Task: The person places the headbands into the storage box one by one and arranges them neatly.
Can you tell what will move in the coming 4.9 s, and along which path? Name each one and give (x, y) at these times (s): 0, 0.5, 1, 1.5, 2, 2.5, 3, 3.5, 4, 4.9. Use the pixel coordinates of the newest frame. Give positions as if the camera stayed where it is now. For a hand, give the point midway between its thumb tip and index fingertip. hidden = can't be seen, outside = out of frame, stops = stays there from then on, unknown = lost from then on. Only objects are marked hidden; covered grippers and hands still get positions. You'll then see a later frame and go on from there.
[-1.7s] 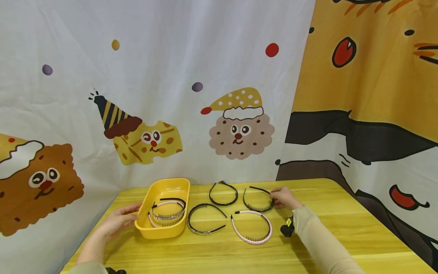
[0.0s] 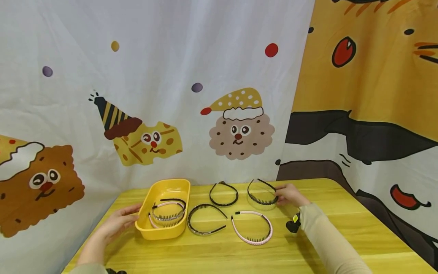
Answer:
black toothed headband: (263, 193) (264, 192) (263, 191) (263, 190) (261, 190) (260, 191) (258, 190) (256, 190) (255, 189) (249, 189)
right hand: (277, 193) (278, 191) (278, 190) (277, 188) (275, 188) (273, 188) (272, 187) (270, 187) (268, 186) (262, 185)

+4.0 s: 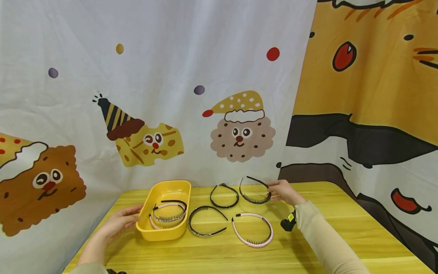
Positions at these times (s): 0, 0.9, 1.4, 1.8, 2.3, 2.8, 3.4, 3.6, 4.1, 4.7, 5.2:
black toothed headband: (255, 191) (250, 191) (248, 190) (245, 189) (239, 189) (233, 190) (228, 193) (226, 193) (222, 191) (220, 186) (212, 187)
right hand: (268, 188) (263, 187) (260, 186) (258, 184) (252, 184) (245, 184) (240, 186) (239, 186) (234, 183) (231, 179) (223, 178)

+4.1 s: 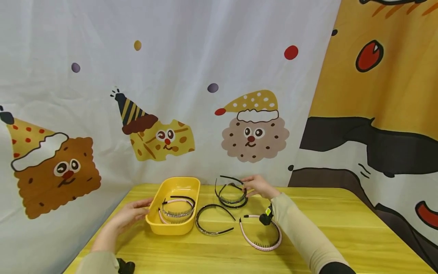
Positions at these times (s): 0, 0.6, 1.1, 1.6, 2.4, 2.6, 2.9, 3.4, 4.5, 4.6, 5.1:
black toothed headband: (231, 191) (229, 186) (221, 186) (215, 186) (209, 186) (206, 186) (204, 186) (201, 186) (192, 187) (191, 187) (186, 191)
right hand: (243, 184) (241, 179) (233, 178) (227, 177) (221, 178) (218, 177) (215, 178) (213, 178) (205, 181) (203, 181) (199, 185)

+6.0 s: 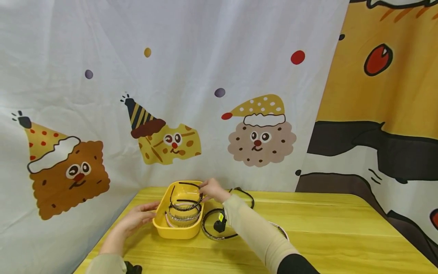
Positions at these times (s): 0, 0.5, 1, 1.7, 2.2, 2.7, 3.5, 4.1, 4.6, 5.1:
right hand: (199, 190) (197, 191) (196, 191) (199, 186) (218, 185) (245, 193) (280, 213) (284, 224) (284, 232) (286, 237)

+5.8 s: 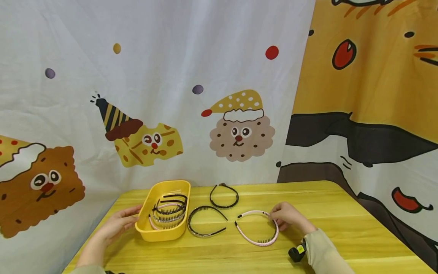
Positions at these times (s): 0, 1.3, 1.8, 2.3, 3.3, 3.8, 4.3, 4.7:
pink headband with black teeth: (257, 228) (257, 217) (255, 208) (252, 204) (243, 203) (237, 203) (231, 203) (227, 201)
right hand: (270, 219) (271, 209) (270, 200) (268, 195) (258, 195) (251, 194) (245, 194) (241, 192)

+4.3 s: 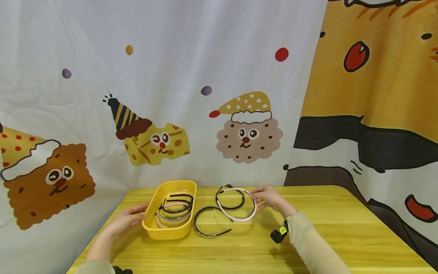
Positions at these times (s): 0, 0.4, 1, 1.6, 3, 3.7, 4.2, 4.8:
pink headband with black teeth: (237, 205) (232, 202) (231, 202) (225, 198) (206, 185) (201, 183) (200, 183) (194, 185)
right hand: (251, 196) (247, 194) (245, 192) (238, 188) (220, 178) (215, 177) (214, 176) (208, 178)

